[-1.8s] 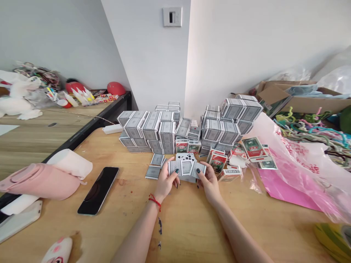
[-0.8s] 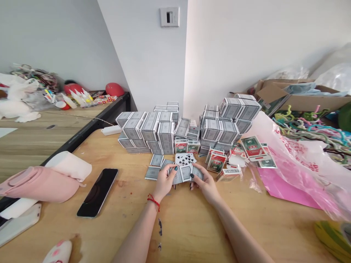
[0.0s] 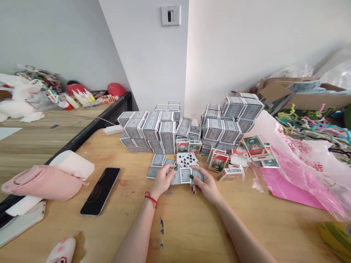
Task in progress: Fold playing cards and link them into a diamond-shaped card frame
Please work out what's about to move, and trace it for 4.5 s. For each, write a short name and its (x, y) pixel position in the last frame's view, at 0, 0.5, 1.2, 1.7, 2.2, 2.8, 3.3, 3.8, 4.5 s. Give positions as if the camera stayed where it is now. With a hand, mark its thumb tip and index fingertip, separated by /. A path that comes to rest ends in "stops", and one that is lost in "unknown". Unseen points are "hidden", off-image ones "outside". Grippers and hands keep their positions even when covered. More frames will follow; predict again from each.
left hand: (177, 169)/(177, 170) (177, 170)/(178, 171) (178, 170)/(178, 171) (179, 171)/(179, 174) (182, 171)/(182, 176) (180, 170)/(180, 169) (179, 170)/(178, 170) (177, 171)/(177, 171) (171, 167)/(175, 163)
right hand: (193, 176)/(191, 168) (194, 176)/(192, 170) (194, 176)/(192, 170) (195, 176)/(191, 171) (193, 177)/(188, 172) (194, 174)/(192, 171) (186, 188)/(188, 172) (186, 190)/(187, 173) (187, 182)/(193, 168)

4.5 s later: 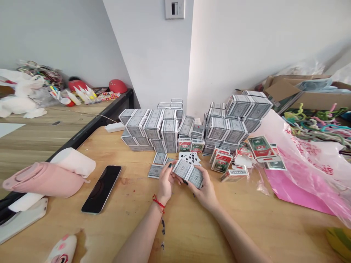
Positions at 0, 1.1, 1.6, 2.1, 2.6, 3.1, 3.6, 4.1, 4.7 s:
strip of linked folded playing cards: (188, 172) (203, 165) (196, 167) (187, 169) (168, 162) stops
left hand: (173, 167)/(177, 162) (179, 173)/(186, 168) (184, 176)/(190, 173) (182, 170)/(181, 168) (167, 164)/(163, 161) stops
right hand: (189, 183)/(195, 167) (201, 173)/(211, 164) (196, 176)/(204, 164) (195, 178)/(195, 168) (197, 174)/(205, 160) (202, 171)/(201, 179) (197, 175)/(195, 164) (199, 174)/(197, 165) (196, 176)/(194, 166)

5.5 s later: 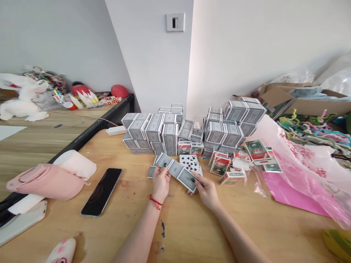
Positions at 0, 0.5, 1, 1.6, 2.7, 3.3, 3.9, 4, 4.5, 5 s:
strip of linked folded playing cards: (170, 165) (173, 168) (178, 169) (182, 172) (183, 170) (191, 174) (184, 173) (185, 172) (161, 169) (147, 164)
flat playing card: (188, 180) (190, 180) (193, 180) (196, 181) (196, 179) (205, 182) (198, 180) (197, 180) (177, 168) (161, 160)
left hand: (168, 166)/(165, 165) (171, 167)/(168, 165) (175, 168)/(172, 166) (176, 172)/(177, 172) (177, 170)/(179, 172) (185, 177)/(186, 177) (179, 173)/(180, 177) (179, 173)/(180, 179) (162, 173)/(164, 179) (147, 167)/(150, 172)
right hand: (194, 180)/(189, 172) (195, 179)/(191, 171) (198, 178)/(193, 172) (199, 177)/(194, 174) (198, 177)/(197, 176) (206, 178)/(206, 179) (199, 176)/(201, 180) (199, 175)/(201, 179) (201, 178)/(196, 182) (169, 172)/(172, 155)

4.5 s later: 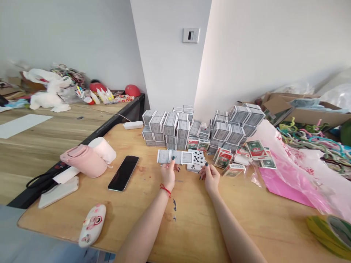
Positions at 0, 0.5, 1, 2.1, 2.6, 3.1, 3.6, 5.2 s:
strip of linked folded playing cards: (174, 157) (162, 153) (169, 153) (177, 169) (178, 168) (179, 169) (184, 166) (185, 165)
flat playing card: (187, 158) (173, 151) (181, 154) (184, 179) (184, 178) (186, 177) (189, 176) hidden
folded playing card square: (179, 159) (179, 159) (190, 165) (194, 173) stops
left hand: (175, 160)/(176, 165) (162, 155)/(163, 160) (169, 156)/(168, 160) (163, 153)/(174, 149) (165, 152)/(174, 151) (173, 155)/(176, 151) (184, 161)/(184, 164) (190, 166)/(190, 174)
right hand: (207, 166)/(203, 171) (179, 162)/(182, 148) (188, 170)/(191, 157) (184, 179)/(182, 183) (184, 178)/(183, 185) (186, 176)/(185, 181) (189, 176)/(187, 179) (194, 172)/(196, 177)

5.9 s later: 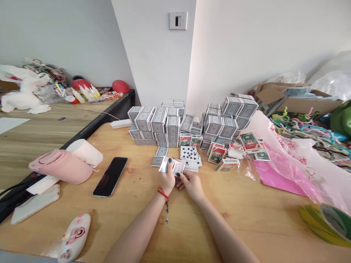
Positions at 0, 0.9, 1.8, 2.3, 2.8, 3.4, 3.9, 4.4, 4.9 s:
left hand: (172, 161)/(176, 162) (176, 161)/(170, 153) (166, 156)/(172, 152) (168, 157)/(173, 153) (171, 160)/(175, 155) (173, 161)/(177, 154) (172, 160)/(175, 153) (173, 160)/(176, 155) (175, 161)/(175, 154)
right hand: (179, 174)/(176, 174) (184, 173)/(186, 180) (181, 178)/(186, 163) (187, 172)/(189, 160) (185, 172)/(187, 168) (184, 171)/(183, 170) (185, 170)/(183, 169) (183, 172)/(182, 172) (183, 172)/(182, 169)

